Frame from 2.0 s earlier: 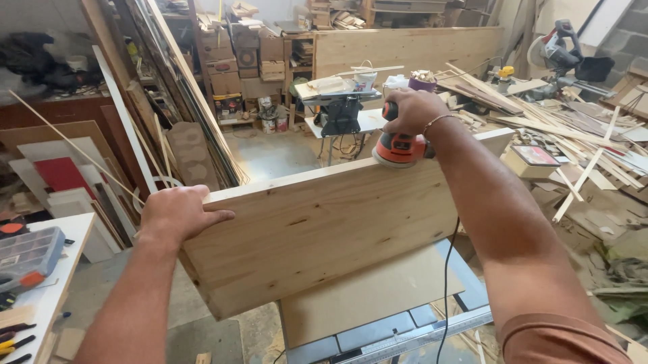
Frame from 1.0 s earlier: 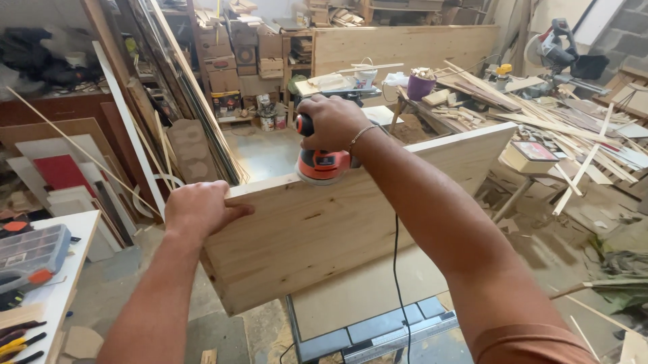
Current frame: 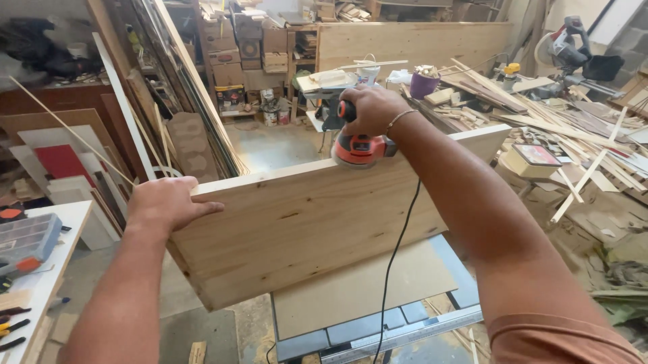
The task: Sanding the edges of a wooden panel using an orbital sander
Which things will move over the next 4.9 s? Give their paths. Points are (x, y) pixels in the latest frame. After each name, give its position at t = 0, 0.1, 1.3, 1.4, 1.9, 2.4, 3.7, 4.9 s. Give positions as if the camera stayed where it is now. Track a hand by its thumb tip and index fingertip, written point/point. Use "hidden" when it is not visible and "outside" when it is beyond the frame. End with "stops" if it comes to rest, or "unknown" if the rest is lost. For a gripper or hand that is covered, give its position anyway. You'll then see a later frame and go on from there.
orange and black orbital sander: (358, 144) (370, 141) (464, 128) (465, 129) (436, 133) (387, 144) (238, 173) (174, 188)
light wooden panel: (334, 219) (337, 219) (344, 223) (344, 224) (344, 221) (336, 223) (321, 226) (323, 232)
left hand: (222, 207)/(192, 202) (222, 206)/(191, 202) (229, 208)/(189, 208) (230, 207)/(192, 196) (230, 207)/(190, 205) (216, 213)/(191, 203) (197, 236)/(184, 234) (197, 223)/(184, 220)
right hand: (344, 133)/(342, 102) (356, 130)/(353, 100) (454, 115)/(456, 94) (455, 115)/(455, 93) (423, 120)/(424, 95) (374, 130)/(375, 102) (214, 161)/(211, 123) (146, 176)/(137, 134)

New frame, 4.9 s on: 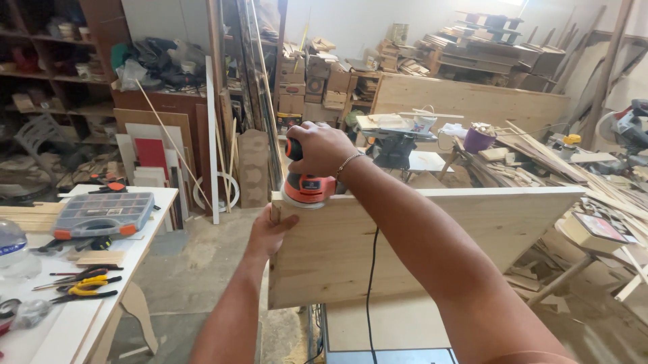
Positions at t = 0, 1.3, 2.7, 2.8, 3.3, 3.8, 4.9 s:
orange and black orbital sander: (308, 183) (320, 185) (348, 183) (359, 182) (411, 180) (385, 182) (306, 184)
right hand: (293, 169)/(291, 137) (303, 173)/(299, 141) (335, 173)/(331, 140) (349, 172)/(344, 139) (402, 173)/(397, 141) (375, 171)/(372, 139) (289, 170)/(287, 138)

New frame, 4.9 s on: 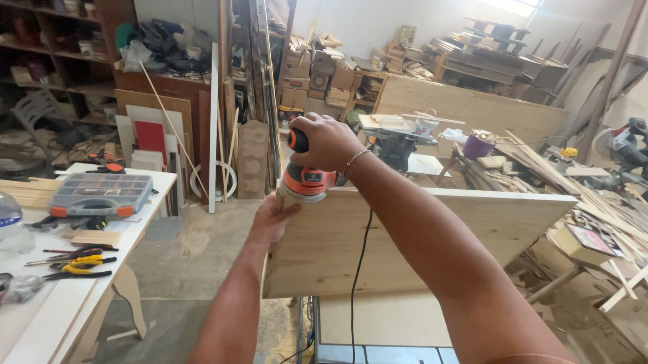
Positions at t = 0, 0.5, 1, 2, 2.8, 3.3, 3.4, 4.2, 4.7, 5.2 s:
orange and black orbital sander: (309, 176) (297, 175) (290, 172) (295, 174) (314, 177) (341, 177) (349, 176) (406, 178) (404, 180) (356, 180)
right hand: (293, 161)/(293, 129) (281, 159)/(279, 126) (274, 157)/(271, 124) (280, 162)/(274, 128) (302, 164)/(296, 130) (332, 165)/(327, 131) (339, 166)/(334, 131) (399, 169)/(397, 138) (396, 169)/(395, 140) (345, 166)/(344, 135)

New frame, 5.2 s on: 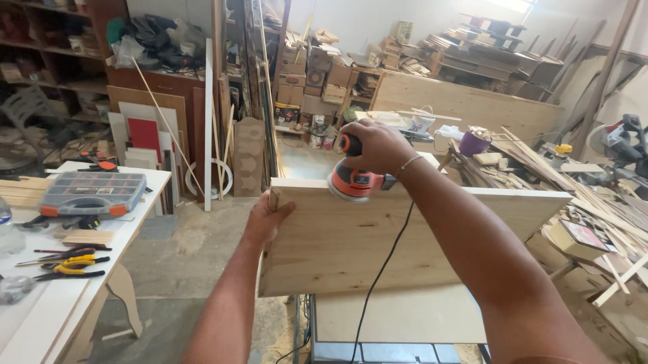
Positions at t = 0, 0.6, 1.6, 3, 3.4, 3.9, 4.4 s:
orange and black orbital sander: (355, 177) (313, 174) (291, 172) (323, 175) (348, 174) (386, 176) (431, 177)
right hand: (344, 164)/(342, 132) (298, 159)/(296, 127) (275, 157)/(270, 124) (311, 163)/(305, 127) (339, 164)/(334, 130) (381, 166)/(377, 134) (424, 166)/(423, 138)

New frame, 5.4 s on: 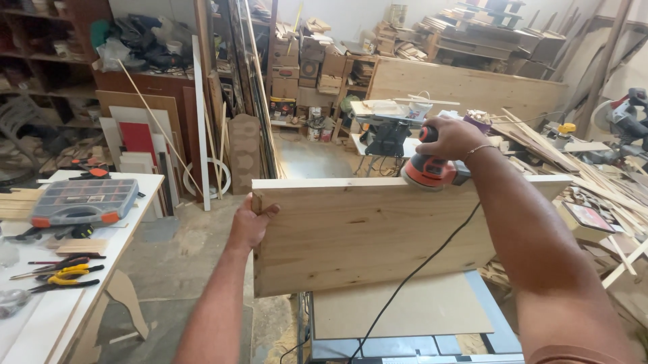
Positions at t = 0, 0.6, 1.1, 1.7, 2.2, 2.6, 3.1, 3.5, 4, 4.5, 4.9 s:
orange and black orbital sander: (429, 168) (376, 171) (334, 174) (293, 175) (267, 176) (259, 174) (266, 177) (289, 176) (328, 174) (297, 175) (276, 177)
right hand: (418, 152)/(422, 128) (364, 158)/(362, 129) (321, 162)/(317, 128) (276, 162)/(270, 128) (249, 162)/(241, 127) (241, 162)/(232, 126) (248, 166)/(239, 129) (276, 165)/(269, 130) (315, 162)/(309, 127) (280, 163)/(275, 129) (257, 164)/(251, 128)

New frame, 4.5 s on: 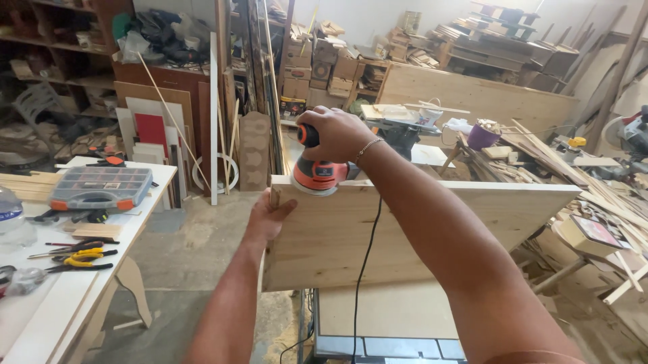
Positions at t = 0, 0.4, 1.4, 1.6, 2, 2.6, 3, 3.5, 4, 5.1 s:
orange and black orbital sander: (320, 170) (299, 170) (351, 168) (368, 169) (356, 171) (300, 172) (300, 170) (351, 170) (406, 172) (411, 172)
left hand: (298, 205)/(286, 202) (299, 206)/(287, 199) (298, 206)/(287, 201) (298, 204)/(289, 201) (298, 203)/(287, 200) (296, 206)/(284, 200) (297, 206)/(282, 197) (300, 206)/(288, 203) (294, 209)/(279, 208) (288, 201)/(275, 211)
right hand: (305, 157)/(301, 125) (283, 157)/(278, 122) (341, 158)/(335, 124) (360, 158)/(356, 125) (344, 156)/(341, 125) (285, 156)/(282, 123) (287, 157)/(282, 121) (340, 159)/(337, 124) (399, 160)/(396, 129) (400, 158)/(399, 131)

